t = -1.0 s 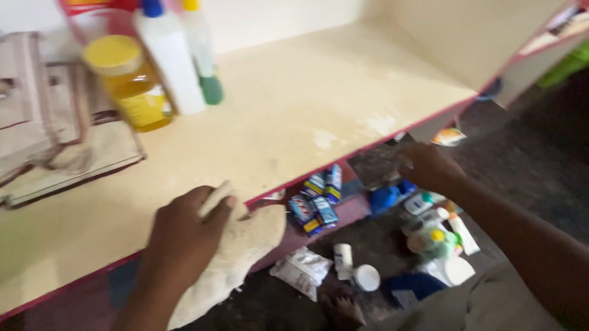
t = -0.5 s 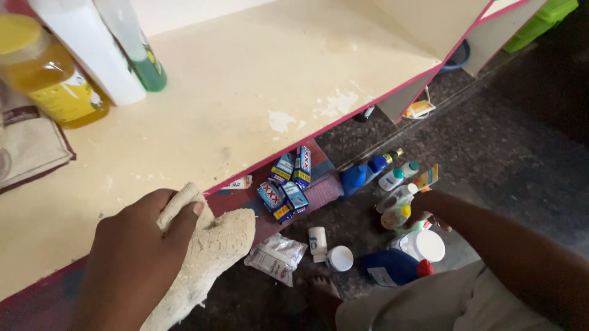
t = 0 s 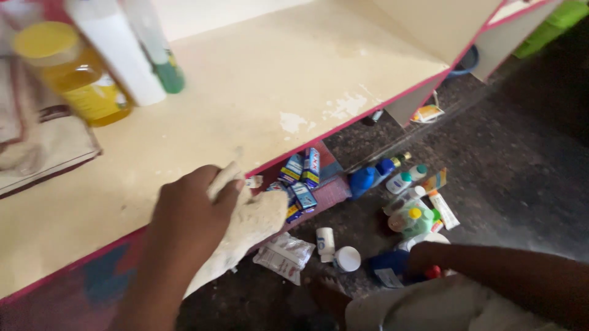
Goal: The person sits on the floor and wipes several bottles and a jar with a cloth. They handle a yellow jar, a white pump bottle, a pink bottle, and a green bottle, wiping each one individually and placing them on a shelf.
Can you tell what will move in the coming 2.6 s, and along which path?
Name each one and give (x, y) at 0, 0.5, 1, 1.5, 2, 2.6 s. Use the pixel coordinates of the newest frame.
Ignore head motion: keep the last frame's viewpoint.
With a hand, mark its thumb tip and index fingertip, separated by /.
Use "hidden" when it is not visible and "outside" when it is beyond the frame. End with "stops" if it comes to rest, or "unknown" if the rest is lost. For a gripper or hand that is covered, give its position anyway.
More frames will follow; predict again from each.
off-white cloth: (239, 225) (154, 257) (116, 312) outside (96, 282) (210, 215)
dark blue bottle with red cap: (396, 268) (399, 238) (192, 151) (154, 148) (149, 125) (149, 125)
left hand: (241, 182)/(226, 184) (133, 197)/(120, 200) (80, 254)/(68, 262) outside/(21, 273) (46, 257)/(73, 232) (150, 279)/(145, 239)
right hand: (426, 291)/(426, 271) (431, 247)/(421, 215) (236, 128)/(212, 97) (160, 99)/(140, 85) (154, 200)/(154, 176) (248, 128)/(241, 118)

